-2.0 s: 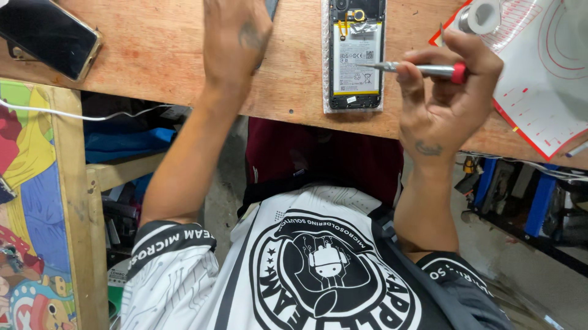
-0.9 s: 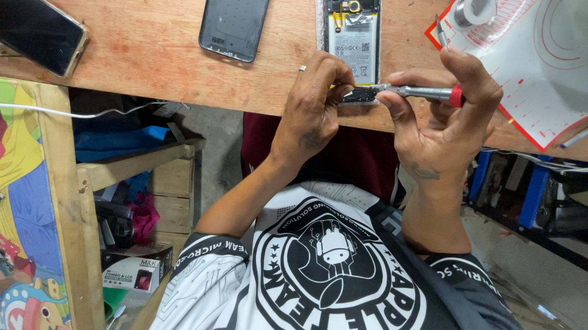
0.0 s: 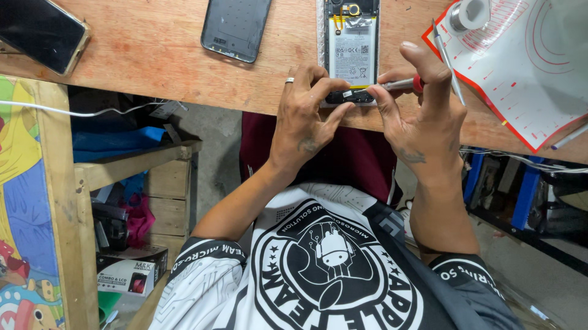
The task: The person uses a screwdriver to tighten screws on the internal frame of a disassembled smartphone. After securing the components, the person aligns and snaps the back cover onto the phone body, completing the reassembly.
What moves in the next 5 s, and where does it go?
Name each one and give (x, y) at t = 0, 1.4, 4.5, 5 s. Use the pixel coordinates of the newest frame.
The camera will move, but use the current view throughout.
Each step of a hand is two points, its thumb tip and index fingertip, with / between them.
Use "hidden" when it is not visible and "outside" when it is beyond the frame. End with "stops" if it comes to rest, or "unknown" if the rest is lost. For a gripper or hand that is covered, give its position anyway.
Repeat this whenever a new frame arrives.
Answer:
silver precision screwdriver with red cap: (395, 85) hidden (401, 68) (440, 52)
right hand: (372, 87)/(409, 56) (361, 66)/(369, 51) (380, 69)/(407, 50) (417, 62)/(460, 41)

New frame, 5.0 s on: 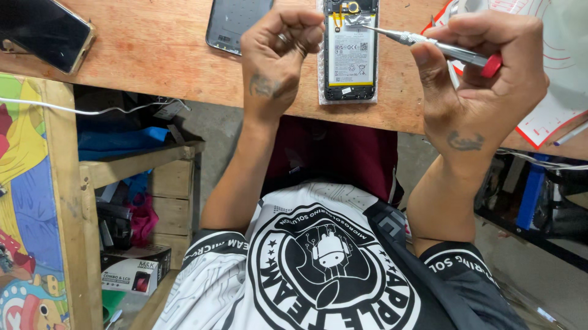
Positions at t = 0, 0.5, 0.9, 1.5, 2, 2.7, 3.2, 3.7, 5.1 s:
silver precision screwdriver with red cap: (439, 48) (434, 66) (437, 67) (424, 75) (420, 74) (387, 91) (385, 88) hidden hidden
left hand: (319, 26)/(320, 20) (331, 51)/(336, 48) (336, 61)/(333, 46) (340, 70)/(334, 53) (350, 80)/(355, 67) (342, 106)/(339, 73) (343, 102)/(340, 76) stops
right hand: (416, 59)/(459, 37) (415, 72)/(462, 54) (419, 73)/(464, 57) (404, 80)/(449, 59) (394, 77)/(434, 40) (372, 91)/(386, 62) (364, 89)/(370, 59) (345, 76)/(352, 58) (350, 94)/(355, 76)

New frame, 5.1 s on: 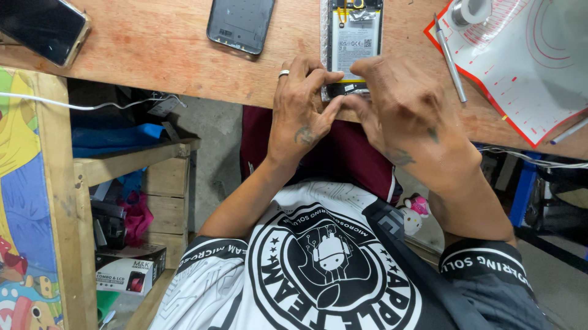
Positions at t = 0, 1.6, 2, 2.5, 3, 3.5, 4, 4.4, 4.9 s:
silver precision screwdriver with red cap: hidden (374, 85) (393, 74) (429, 62) (422, 67) (414, 76) (394, 87) (388, 88) (387, 85)
right hand: (352, 91)/(358, 73) (355, 88)/(383, 71) (370, 74)/(399, 58) (405, 60)/(455, 45) (396, 63)/(443, 45) (389, 77)/(423, 50) (378, 90)/(396, 65) (375, 93)/(387, 68) (377, 82)/(383, 55)

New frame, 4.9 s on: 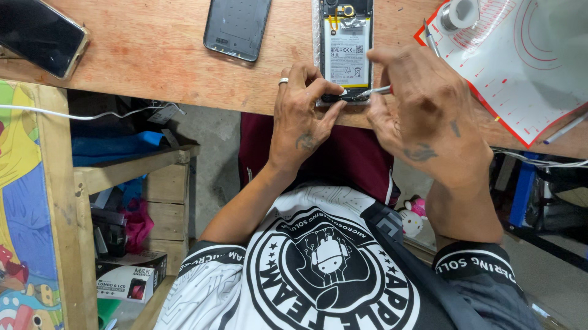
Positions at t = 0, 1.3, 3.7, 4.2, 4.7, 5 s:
silver precision screwdriver with red cap: (379, 90) (375, 94) (390, 84) (388, 84) (416, 60) (419, 57)
right hand: (370, 86)/(375, 60) (362, 97)/(360, 71) (370, 85)/(395, 64) (366, 84)/(394, 65) (394, 64)/(425, 47) (397, 66)/(435, 43)

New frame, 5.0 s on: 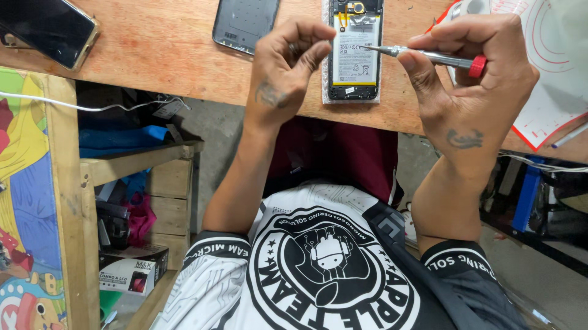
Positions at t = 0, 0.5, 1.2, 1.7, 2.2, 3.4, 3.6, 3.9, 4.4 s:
silver precision screwdriver with red cap: (428, 57) (426, 60) (414, 75) (414, 77) (418, 74) (371, 81) stops
left hand: (329, 43)/(330, 36) (337, 64)/(338, 54) (339, 76)/(332, 57) (338, 74)/(325, 60) (343, 77)/(336, 59) (346, 101)/(338, 72) stops
right hand: (405, 65)/(445, 42) (399, 65)/(443, 43) (391, 78)/(432, 52) (394, 81)/(434, 58) (393, 81)/(433, 53) (355, 84)/(367, 68) (353, 86)/(366, 68) (352, 85)/(361, 67) (353, 84)/(363, 60)

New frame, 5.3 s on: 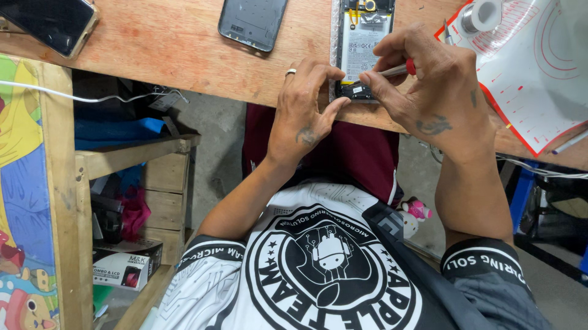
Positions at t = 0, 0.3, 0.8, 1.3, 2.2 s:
silver precision screwdriver with red cap: (386, 73) (385, 73) (386, 72) (374, 79) hidden
right hand: (364, 73)/(384, 53) (365, 74)/(382, 54) (367, 74)/(384, 52) (344, 82)/(368, 60) (347, 74)/(349, 49)

